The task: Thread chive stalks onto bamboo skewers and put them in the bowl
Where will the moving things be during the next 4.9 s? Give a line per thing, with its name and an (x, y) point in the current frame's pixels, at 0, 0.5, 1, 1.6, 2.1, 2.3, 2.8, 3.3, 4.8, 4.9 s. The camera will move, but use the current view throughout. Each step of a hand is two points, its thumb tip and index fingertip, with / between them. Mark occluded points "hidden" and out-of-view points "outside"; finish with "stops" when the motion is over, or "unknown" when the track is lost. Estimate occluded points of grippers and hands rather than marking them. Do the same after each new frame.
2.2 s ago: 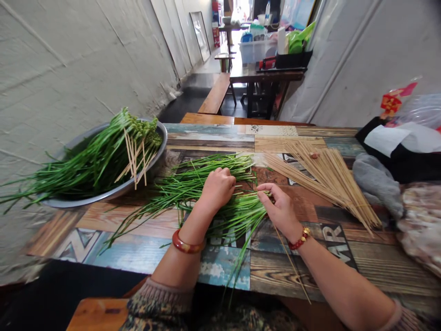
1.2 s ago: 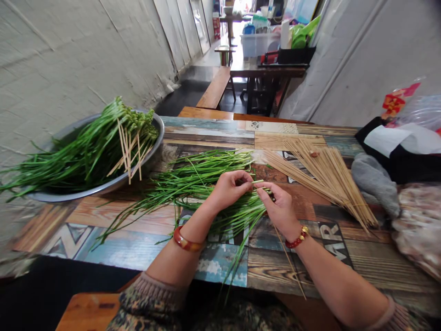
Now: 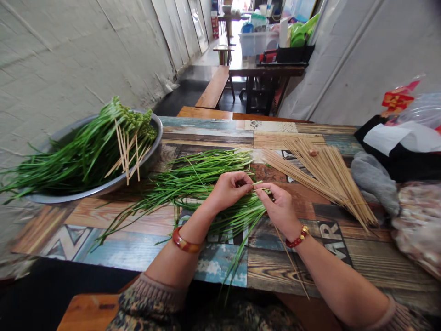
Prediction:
green chive stalk: hidden hidden hidden hidden (196, 195) (196, 193) (205, 197) (205, 199) (209, 200) (209, 200)
left hand: (252, 186)/(252, 190) (252, 186)/(253, 188) (252, 186)/(253, 191) (245, 179)/(248, 180) (235, 189)/(234, 191) (237, 184)/(238, 187) (250, 185)/(251, 187) (252, 187)/(252, 190) stops

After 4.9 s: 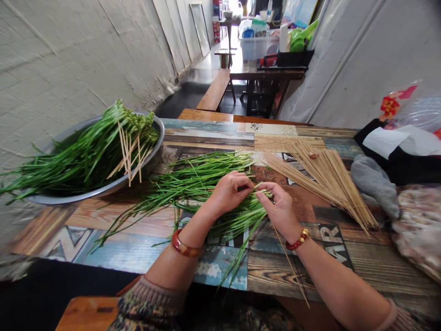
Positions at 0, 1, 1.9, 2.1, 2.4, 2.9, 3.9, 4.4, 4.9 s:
green chive stalk: hidden hidden hidden (201, 185) (201, 187) (209, 194) (209, 199) stops
left hand: (252, 189)/(252, 193) (253, 192)/(256, 194) (242, 180)/(247, 179) (241, 184)/(245, 181) (240, 184)/(240, 188) (251, 184)/(253, 187) (253, 186)/(254, 190) stops
right hand: (258, 194)/(258, 187) (268, 188)/(261, 184) (257, 193)/(255, 196) (257, 193)/(255, 196) (256, 194)/(255, 195) (260, 191)/(257, 191) (261, 191)/(257, 188) (260, 192)/(257, 190) (261, 191)/(260, 185)

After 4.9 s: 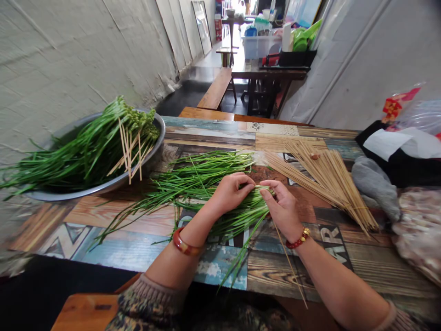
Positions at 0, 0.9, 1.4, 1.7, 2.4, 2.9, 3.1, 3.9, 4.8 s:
green chive stalk: hidden hidden hidden (198, 177) (201, 183) (210, 196) stops
left hand: (254, 186)/(256, 190) (253, 185)/(254, 190) (232, 166)/(235, 165) (236, 175)/(243, 170) (243, 179)/(242, 181) (251, 185)/(256, 186) (251, 186)/(256, 188) (251, 185)/(257, 187) (253, 187)/(259, 190)
right hand: (262, 191)/(261, 185) (267, 186)/(258, 188) (262, 189)/(257, 195) (261, 189)/(256, 194) (261, 190)/(256, 193) (262, 190)/(259, 188) (262, 190)/(261, 189) stops

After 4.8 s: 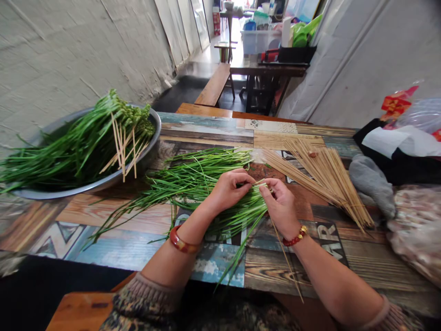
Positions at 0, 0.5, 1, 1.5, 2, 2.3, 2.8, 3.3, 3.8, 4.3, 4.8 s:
bamboo skewer with chives: (256, 203) (256, 202) (256, 203) (251, 195) (244, 190) (246, 190) (251, 190) (253, 195) (251, 201) (248, 198) (246, 190)
left hand: (251, 185)/(257, 188) (251, 183)/(253, 187) (253, 186)/(256, 192) (252, 184)/(250, 191) (247, 175)/(240, 180) (257, 179)/(248, 182) (264, 185)/(253, 187) (263, 179)/(243, 190) (265, 189)/(256, 188) (258, 185)/(251, 184) (249, 175)/(242, 175)
right hand: (261, 187)/(260, 184) (261, 188)/(259, 181) (262, 188)/(261, 185) (275, 181)/(263, 175) (264, 187)/(258, 190) (266, 185)/(260, 188) (269, 186)/(264, 194) (274, 188)/(268, 195) (273, 191)/(268, 198) (269, 193)/(263, 199) (268, 192)/(262, 197)

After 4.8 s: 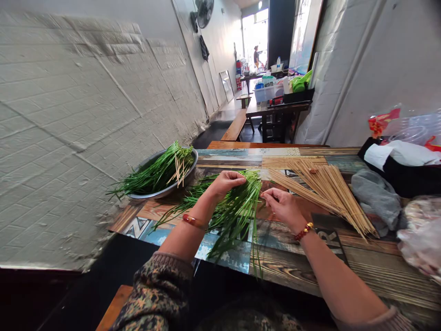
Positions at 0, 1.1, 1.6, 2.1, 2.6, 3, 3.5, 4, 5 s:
left hand: (248, 181)/(245, 182) (261, 228)/(263, 223) (259, 223)/(263, 218) (256, 184)/(270, 190) (262, 189)/(261, 199) (253, 183)/(266, 190) (253, 184)/(264, 196) (254, 185)/(262, 193) (252, 181)/(250, 187)

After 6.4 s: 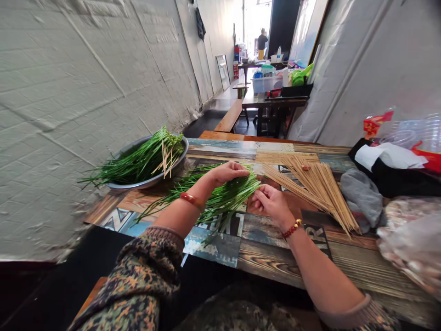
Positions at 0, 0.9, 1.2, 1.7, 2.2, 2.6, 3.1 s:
left hand: (252, 174)/(240, 180) (256, 187)/(250, 190) (253, 179)/(243, 184) (249, 171)/(243, 180) (251, 174)/(241, 182) (252, 174)/(240, 182) (252, 179)/(242, 185)

